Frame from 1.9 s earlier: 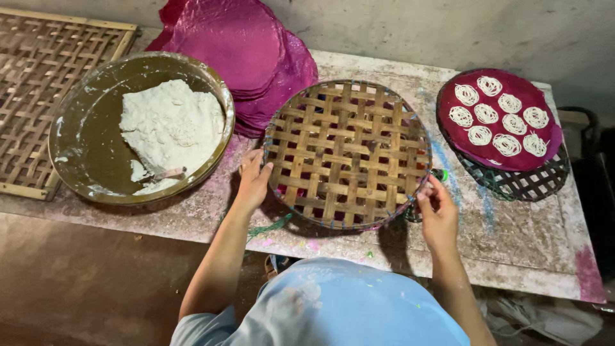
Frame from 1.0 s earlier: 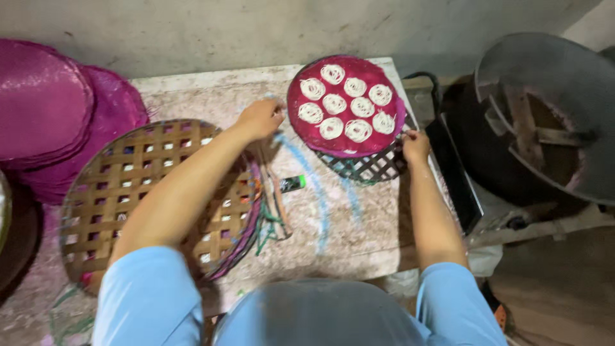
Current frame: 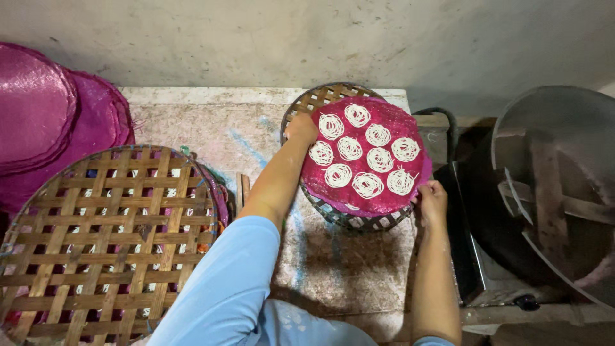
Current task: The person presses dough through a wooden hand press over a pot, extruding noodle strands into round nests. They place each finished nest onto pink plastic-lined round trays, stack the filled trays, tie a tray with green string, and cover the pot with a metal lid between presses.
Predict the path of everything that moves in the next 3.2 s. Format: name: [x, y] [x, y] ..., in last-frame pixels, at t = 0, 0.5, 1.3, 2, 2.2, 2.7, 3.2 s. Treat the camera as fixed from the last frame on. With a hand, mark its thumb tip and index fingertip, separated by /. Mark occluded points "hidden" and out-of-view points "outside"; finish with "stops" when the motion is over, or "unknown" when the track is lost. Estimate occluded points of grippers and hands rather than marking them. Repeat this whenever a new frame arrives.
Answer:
red-pink plastic liner with ten noodle nests: [363, 156] [337, 139] [166, 206] [175, 209] stops
green string loop: outside outside outside [25, 329] outside outside outside
green string loop: [232, 271] [232, 271] [232, 271] [255, 275] [276, 267] [294, 202] [300, 187]
left hand: [311, 122]/[306, 119] [269, 90]/[263, 83] [29, 247]/[32, 234] outside/[6, 299] outside outside outside
right hand: [420, 184]/[421, 184] [413, 148]/[417, 147] [259, 179]/[259, 179] [262, 286]/[269, 270] [294, 274]/[296, 268] [315, 179]/[308, 175] [316, 164]/[320, 157]

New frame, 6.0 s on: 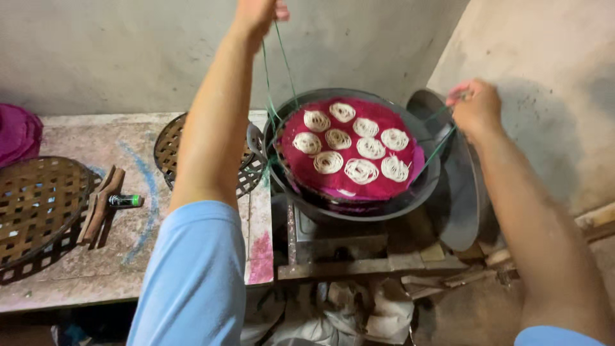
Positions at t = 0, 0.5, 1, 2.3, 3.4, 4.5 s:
red-pink plastic liner with ten noodle nests: [351, 150] [344, 162] [344, 162] hidden hidden hidden
green string loop: [437, 135] [429, 211] [412, 202] hidden hidden hidden
metal pot lid: [452, 171] [452, 171] [452, 175] [355, 151] [353, 152] hidden
right hand: [460, 104]/[450, 94] [470, 249]/[465, 240] [489, 134]/[475, 148] [349, 87]/[356, 87] [352, 85]/[360, 87] [195, 259]/[202, 248]

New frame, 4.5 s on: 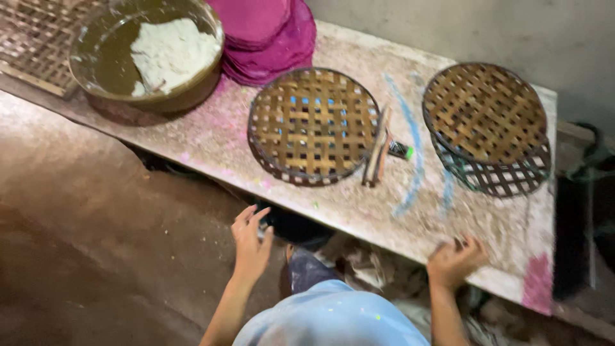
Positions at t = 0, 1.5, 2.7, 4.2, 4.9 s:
wooden hand press: [378, 144] [394, 140] [108, 65] [98, 27] [71, 23]
round pink plastic liner: [248, 17] outside [304, 103] stops
left hand: [269, 230]/[266, 210] [284, 19]/[284, 8] [166, 117]/[191, 103] [135, 54]/[131, 32] [102, 32]/[85, 12]
right hand: [451, 241]/[465, 235] [399, 190]/[409, 182] [196, 106]/[200, 84] [116, 38]/[106, 23] [163, 99]/[163, 96]

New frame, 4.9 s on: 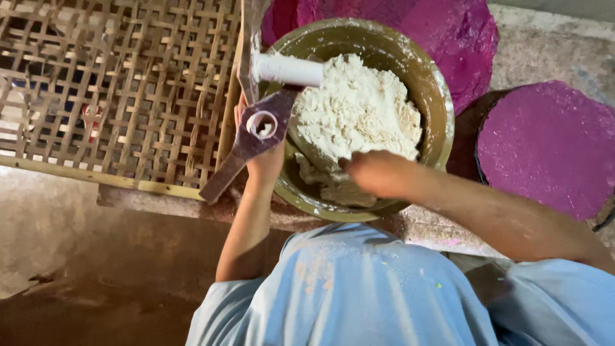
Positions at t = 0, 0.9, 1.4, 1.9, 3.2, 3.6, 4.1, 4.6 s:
wooden hand press: [259, 123] [266, 117] [334, 130] [303, 106] [340, 104] [328, 110] [323, 88] [343, 86]
dough knife: [336, 168] [334, 176] [407, 129] [384, 119] [399, 107] [402, 109] [389, 60] [400, 124]
left hand: [284, 116]/[261, 95] [282, 117]/[274, 102] [340, 142]/[341, 89] [323, 134]/[326, 118] [351, 130]/[352, 98] [343, 124]/[350, 91] [347, 104]/[348, 65] [351, 92]/[354, 55]
right hand: [360, 177]/[353, 170] [353, 192]/[355, 191] [428, 136]/[420, 132] [442, 140]/[426, 125] [436, 115]/[421, 99] [458, 129]/[445, 115] [437, 120]/[427, 81] [401, 137]/[399, 113]

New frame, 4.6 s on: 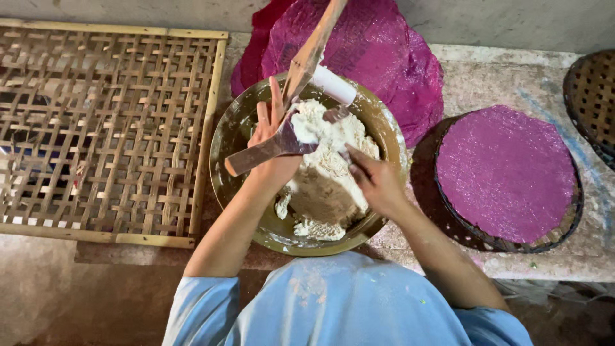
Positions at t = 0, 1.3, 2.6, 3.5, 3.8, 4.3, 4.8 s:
wooden hand press: [291, 130] [542, 213] [524, 180] [508, 173] [519, 160] [587, 152] [592, 152]
dough knife: [346, 159] [325, 218] stops
left hand: [299, 133]/[296, 103] [528, 237]/[539, 209] [445, 141]/[464, 137] [447, 161]/[452, 160] [460, 204]/[465, 171] [460, 185]/[465, 180] [464, 188]/[464, 183]
right hand: [350, 169]/[346, 148] [610, 236]/outside [569, 195]/[557, 226] [563, 188]/[544, 209] [573, 183]/[544, 197] outside/[573, 189] outside/[573, 182]

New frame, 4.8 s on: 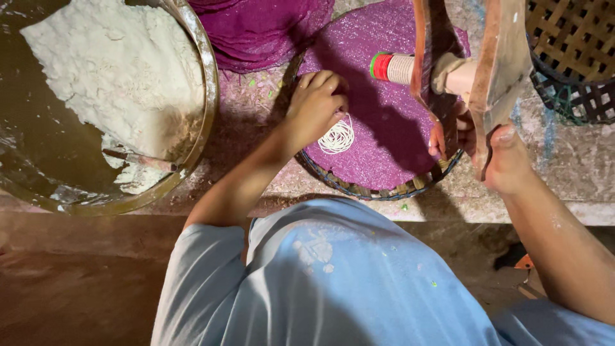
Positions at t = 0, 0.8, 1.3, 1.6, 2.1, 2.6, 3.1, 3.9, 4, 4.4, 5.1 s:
wooden hand press: [466, 75] [455, 73] [377, 84] [369, 65] [352, 45] [351, 32] [363, 25] [376, 18] [387, 16] [388, 12] outside
left hand: [341, 116]/[342, 110] [297, 102]/[301, 101] [234, 26]/outside outside outside outside [310, 53]/[306, 26] outside outside outside outside
right hand: [510, 136]/[447, 116] [499, 128]/[434, 113] [436, 111]/[398, 142] [418, 74]/[410, 121] [392, 61]/[405, 95] [397, 51]/[408, 81] [407, 53]/[404, 73] [418, 29]/[422, 68] [426, 26]/[433, 65] [426, 23]/[430, 58] [444, 13]/[444, 36]

